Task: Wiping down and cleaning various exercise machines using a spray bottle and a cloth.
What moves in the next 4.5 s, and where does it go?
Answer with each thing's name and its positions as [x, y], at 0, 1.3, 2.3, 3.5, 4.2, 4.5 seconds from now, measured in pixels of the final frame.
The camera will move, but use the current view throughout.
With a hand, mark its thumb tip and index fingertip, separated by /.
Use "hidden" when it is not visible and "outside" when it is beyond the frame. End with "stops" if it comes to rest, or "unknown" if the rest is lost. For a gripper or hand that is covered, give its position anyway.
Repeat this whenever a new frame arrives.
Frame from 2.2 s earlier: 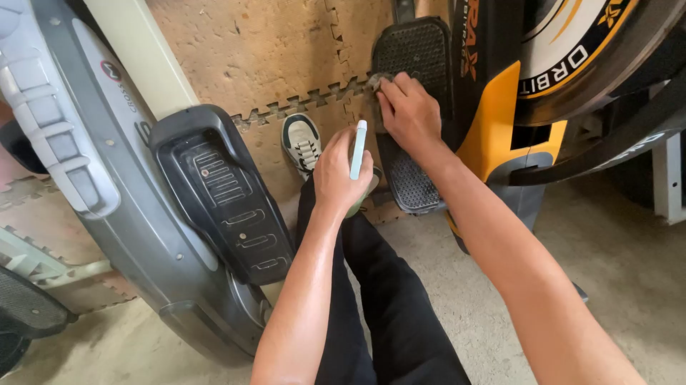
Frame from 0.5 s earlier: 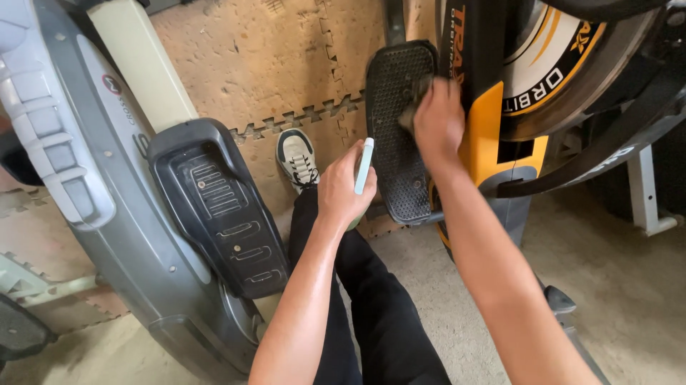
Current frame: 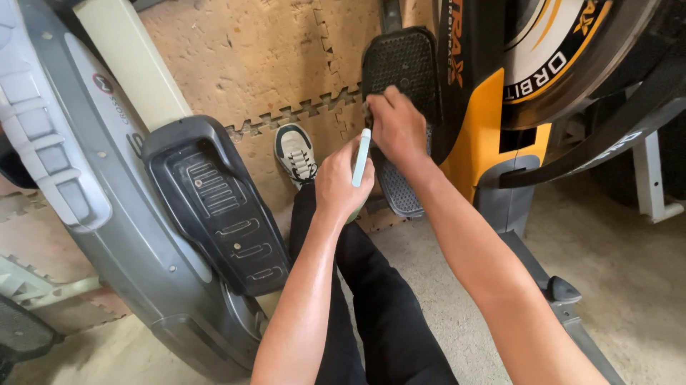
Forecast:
green spray bottle: [358, 175] [358, 181] [375, 189] [371, 217] [364, 129] [377, 75]
grey-brown cloth: [370, 109] [394, 121] [413, 142] hidden [382, 184] [373, 112]
left hand: [367, 160]/[363, 134] [368, 166]/[366, 140] [386, 176]/[384, 151] [383, 202]/[376, 175] [377, 102]/[375, 87] [385, 66]/[381, 29]
right hand: [375, 107]/[372, 99] [403, 113]/[402, 109] [432, 129]/[433, 129] [388, 167]/[387, 163] [389, 178]/[385, 172] [405, 103]/[400, 89]

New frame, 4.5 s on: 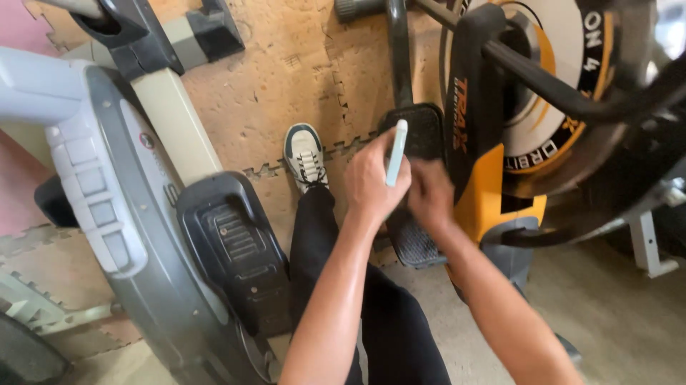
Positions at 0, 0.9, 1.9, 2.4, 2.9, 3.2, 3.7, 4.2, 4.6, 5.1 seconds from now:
green spray bottle: [393, 163] [375, 126] [381, 130] [407, 170] [440, 180] [439, 176] [441, 177] [439, 176] [432, 189] [433, 192]
grey-brown cloth: [387, 181] [370, 2] [370, 8] [392, 101] [494, 181] [493, 113] [473, 97] [468, 74] [458, 65] hidden
left hand: [400, 156]/[397, 127] [373, 106]/[371, 75] [378, 114]/[376, 80] [418, 157]/[421, 132] [447, 186]/[456, 168] [451, 175]/[463, 155] [445, 173]/[459, 151] [443, 173]/[454, 148] [434, 180]/[443, 160] [434, 188]/[441, 162]
right hand: [415, 175]/[411, 165] outside [380, 17]/outside [404, 128]/[400, 84] [510, 204]/[508, 172] [502, 133]/[509, 113] [487, 124]/[494, 97] [481, 92]/[485, 72] [450, 98]/[447, 81] [454, 43]/[456, 45]

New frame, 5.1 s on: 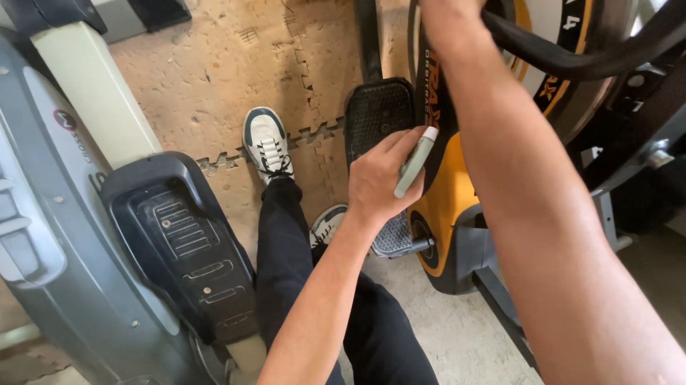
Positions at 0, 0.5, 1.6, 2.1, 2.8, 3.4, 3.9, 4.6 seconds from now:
green spray bottle: [413, 168] [410, 168] [428, 153] [371, 144] [271, 55] [262, 44] stops
grey-brown cloth: hidden hidden [440, 205] [399, 120] [370, 88] [349, 64] [505, 94] [531, 88]
left hand: [417, 159]/[424, 127] [410, 168]/[419, 131] [442, 153]/[455, 127] [396, 167]/[374, 100] [289, 115]/[266, 65] [347, 85]/[333, 57] [486, 97]/[494, 58] [536, 99]/[529, 60]
right hand: [428, 7]/[430, 10] outside [456, 201]/[466, 199] [422, 138]/[407, 109] [278, 66]/[284, 56] [358, 90]/[356, 57] [507, 118]/[539, 86] outside

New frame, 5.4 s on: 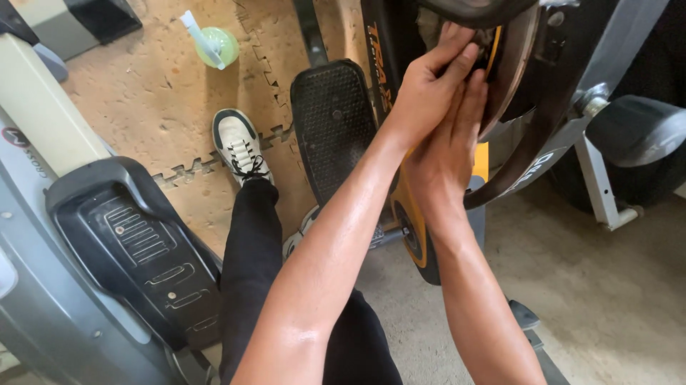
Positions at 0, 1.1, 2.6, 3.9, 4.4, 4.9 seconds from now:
grey-brown cloth: [477, 45] hidden [446, 78] hidden hidden hidden
left hand: [471, 53]/[472, 23] [451, 10]/outside [454, 114]/[473, 70] outside outside unknown
right hand: [421, 118]/[463, 78] [472, 120]/[475, 83] [488, 148]/[468, 87] [479, 109]/[473, 59] [480, 104]/[471, 51] [469, 106]/[462, 67]

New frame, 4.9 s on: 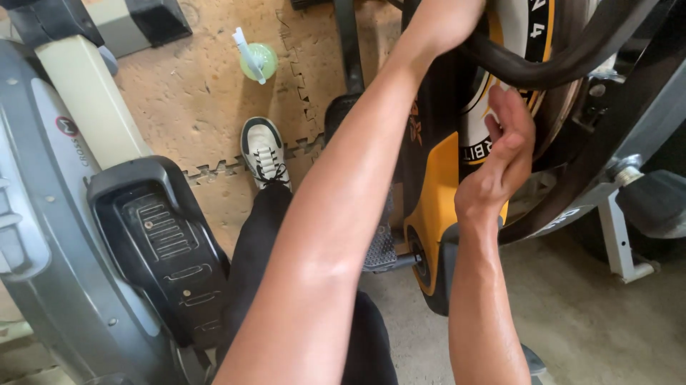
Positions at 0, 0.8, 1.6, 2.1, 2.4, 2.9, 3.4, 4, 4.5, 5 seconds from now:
green spray bottle: [256, 60] [236, 55] [193, 125] [229, 290] [206, 346] outside outside outside outside outside
grey-brown cloth: hidden [302, 135] [271, 142] [311, 221] [274, 268] [193, 328] [156, 307] [64, 230] [176, 321] [106, 224]
right hand: [512, 134]/[507, 97] [307, 151]/[321, 148] [275, 158]/[287, 140] [314, 231]/[320, 217] [277, 279]/[286, 268] [199, 337]/[215, 334] [156, 316]/[162, 298] [110, 246]/[68, 232] [200, 351]/[166, 345] [134, 233]/[110, 228]

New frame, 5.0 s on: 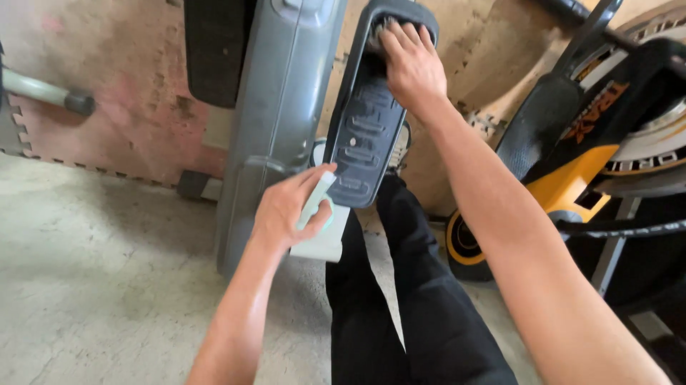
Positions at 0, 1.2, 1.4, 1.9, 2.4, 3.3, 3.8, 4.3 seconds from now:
green spray bottle: [316, 207] [312, 203] [318, 191] [322, 164] stops
grey-brown cloth: [384, 35] [386, 67] [381, 80] [392, 48] [390, 38] [371, 27] [399, 48] [397, 55]
left hand: [324, 201]/[332, 166] [321, 190]/[323, 175] [332, 170]/[336, 150] [343, 126]/[353, 97] [345, 123]/[352, 94] [342, 121]/[348, 93] stops
right hand: [395, 61]/[383, 41] [378, 96]/[367, 83] [378, 108]/[364, 90] [395, 74]/[394, 52] [398, 55]/[398, 48] [379, 37]/[378, 20] [393, 74]/[403, 69] [402, 66]/[405, 62]

